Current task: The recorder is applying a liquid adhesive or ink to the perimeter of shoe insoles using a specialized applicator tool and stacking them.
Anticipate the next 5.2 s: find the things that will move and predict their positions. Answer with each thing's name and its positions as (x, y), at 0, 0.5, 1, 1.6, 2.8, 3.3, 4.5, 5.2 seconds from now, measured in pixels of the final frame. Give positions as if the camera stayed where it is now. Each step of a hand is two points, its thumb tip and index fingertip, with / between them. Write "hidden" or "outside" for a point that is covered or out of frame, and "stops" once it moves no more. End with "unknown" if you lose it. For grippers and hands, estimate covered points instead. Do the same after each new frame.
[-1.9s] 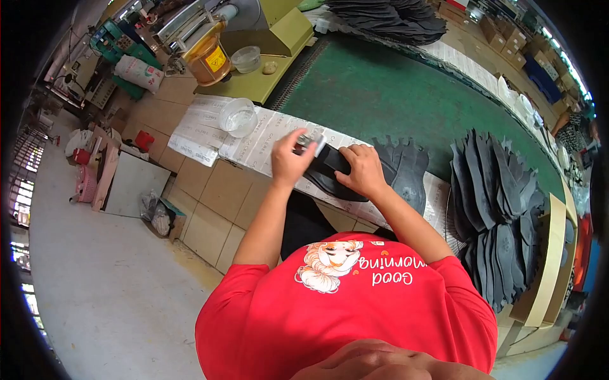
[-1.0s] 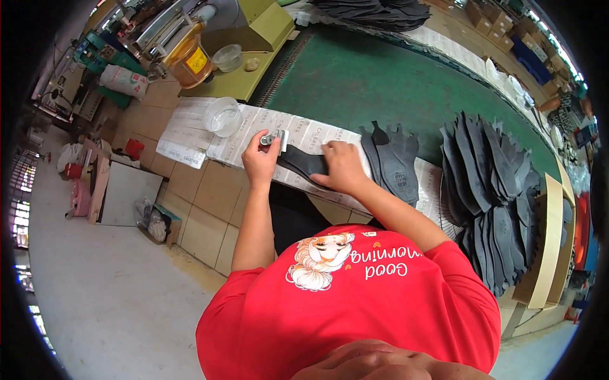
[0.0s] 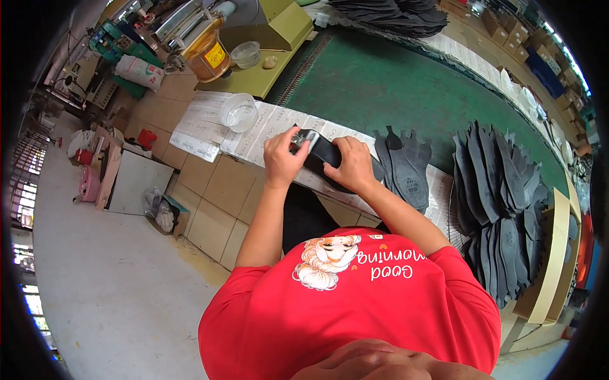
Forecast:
small metal roller tool: (305, 140) (310, 145) (277, 145) (282, 143) (263, 143) (277, 145) (305, 152) (278, 146)
black insole: (335, 156) (339, 164) (409, 168) (409, 172) hidden hidden hidden hidden
black insole: (332, 166) (332, 166) (332, 166) (328, 160) (350, 157) hidden hidden hidden
black insole: hidden hidden hidden hidden (322, 166) (331, 167) (336, 170) (400, 178)
left hand: (307, 143)/(300, 130) (311, 146)/(304, 133) (278, 144)/(269, 137) (285, 143)/(275, 134) (264, 142)/(253, 135) (277, 144)/(268, 135) (307, 152)/(300, 138) (280, 146)/(270, 137)
right hand: (328, 165)/(335, 144) (336, 174)/(340, 153) (410, 154)/(423, 144) (324, 169)/(332, 150) (349, 173)/(360, 152) (343, 175)/(352, 158) (330, 179)/(332, 157) (383, 160)/(402, 140)

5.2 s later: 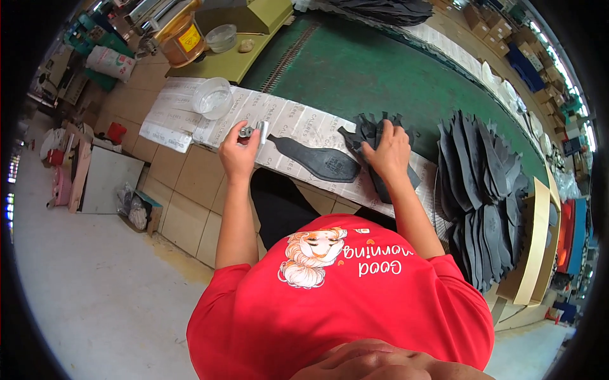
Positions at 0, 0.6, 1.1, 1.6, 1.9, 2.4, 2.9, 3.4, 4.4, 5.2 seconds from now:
small metal roller tool: (255, 132) (281, 143) (279, 140) (258, 135) (253, 129) (238, 137) stops
black insole: (318, 160) (310, 153) (314, 160) (321, 153) (328, 153) (396, 162) (394, 162) (392, 158) (458, 198) (461, 191)
fanned pile of black insoles: (380, 155) (380, 155) (380, 155) (380, 155) (380, 155) (380, 155) (384, 152) (387, 147) (449, 185) (450, 182)
left hand: (257, 131)/(246, 123) (282, 146)/(273, 133) (281, 140)/(271, 126) (260, 135)/(248, 123) (257, 129)/(248, 122) (282, 136)/(276, 125) (369, 186)/(362, 168) (360, 180)/(357, 162) (348, 171)/(349, 160) unknown
right hand: (365, 145)/(385, 125) (301, 163)/(308, 144) (305, 170)/(311, 149) (316, 163)/(326, 142) (324, 162)/(337, 142) (403, 156)/(421, 145) (389, 172)/(411, 168) (384, 172)/(400, 160) (456, 215)/(470, 198) (463, 190)/(484, 170)

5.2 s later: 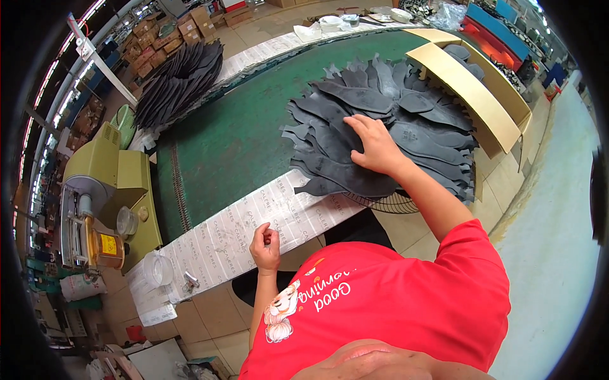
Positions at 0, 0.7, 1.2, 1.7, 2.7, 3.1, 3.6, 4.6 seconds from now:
fanned pile of black insoles: (338, 159) (332, 167) (343, 163) (328, 147) stops
right hand: (354, 150)/(350, 117) (358, 196)/(340, 177) (395, 218)/(397, 202) (363, 209)/(369, 208) (484, 110)/(496, 110) (500, 114)/(502, 120) (498, 121)/(502, 121) (488, 126)/(489, 127)

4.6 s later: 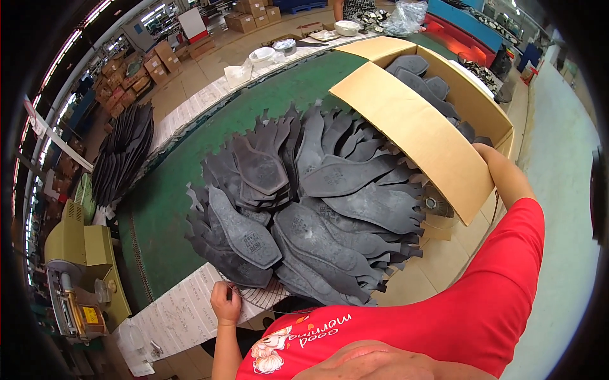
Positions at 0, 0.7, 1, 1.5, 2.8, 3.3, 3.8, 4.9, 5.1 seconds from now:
small stack of black insoles: hidden (481, 143) (475, 128) (483, 120) (174, 311) (173, 308) (183, 317) (182, 323) (186, 317)
left hand: (233, 289)/(231, 289) (233, 290)/(231, 290) (233, 289)/(230, 290) (236, 289)/(233, 288) (196, 298)/(179, 280) (198, 291)/(168, 271) (204, 303)/(190, 279) (202, 322)/(191, 296) (198, 323)/(186, 299)
right hand: (459, 148)/(461, 148) (471, 151)/(471, 153) (467, 140)/(464, 145) (479, 126)/(483, 129) outside/(316, 374) (297, 354)/(259, 342) (231, 302)/(190, 281) (421, 91)/(426, 46) (446, 157)/(464, 129)

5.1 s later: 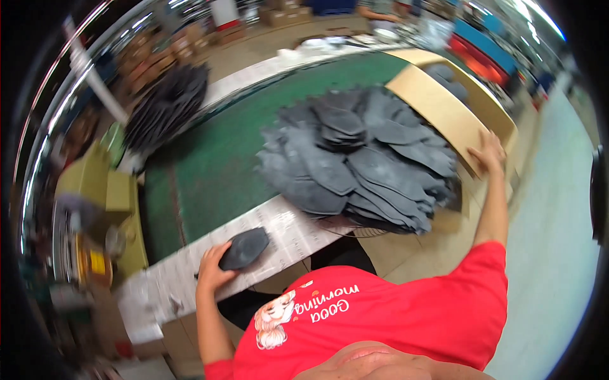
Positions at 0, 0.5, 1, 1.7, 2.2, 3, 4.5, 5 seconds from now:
small stack of black insoles: (238, 254) (235, 250) (235, 245) (242, 236) (236, 245) stops
thick stack of black insoles: hidden hidden hidden hidden hidden (484, 132) (485, 132) (496, 104)
left hand: (236, 272)/(230, 244) (232, 271)/(224, 242) (231, 267)/(222, 237) (253, 254)/(239, 218) (303, 256)/(283, 221) (302, 263)/(281, 226) (305, 262)/(286, 224) (308, 257)/(289, 221)
right hand: (470, 148)/(484, 129) (469, 157)/(487, 130) (468, 151)/(486, 123) (469, 145)/(487, 117) (484, 127)/(491, 115) (477, 134)/(482, 136) (483, 125)/(486, 130) (496, 96)/(508, 86)

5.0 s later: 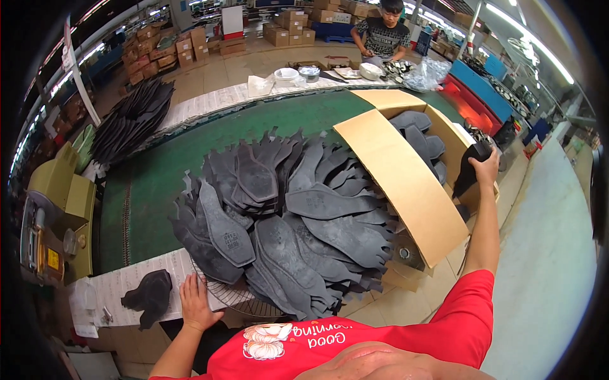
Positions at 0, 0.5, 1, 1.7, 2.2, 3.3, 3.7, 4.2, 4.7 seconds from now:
small stack of black insoles: (149, 295) (149, 295) (149, 295) (149, 295) (149, 295) (149, 295) (156, 319) (153, 281) (150, 284)
thick stack of black insoles: (471, 168) (430, 248) (151, 304) (101, 273) (117, 314) (131, 285) (141, 283) (156, 293) (154, 293)
left hand: (220, 312)/(202, 279) (226, 306)/(210, 277) (154, 319)/(153, 292) (114, 324)/(108, 284) (83, 307)/(90, 287) (174, 331)/(151, 309) (147, 330)/(134, 314) (149, 305)/(134, 273) (146, 306)/(132, 279)
right hand: (473, 159)/(490, 147) (473, 274)/(494, 242) (183, 317)/(194, 276) (137, 273)/(133, 245) (149, 315)/(140, 281) (151, 273)/(159, 268) (163, 264)/(170, 261) (162, 254)/(164, 234) (148, 291)/(143, 258)

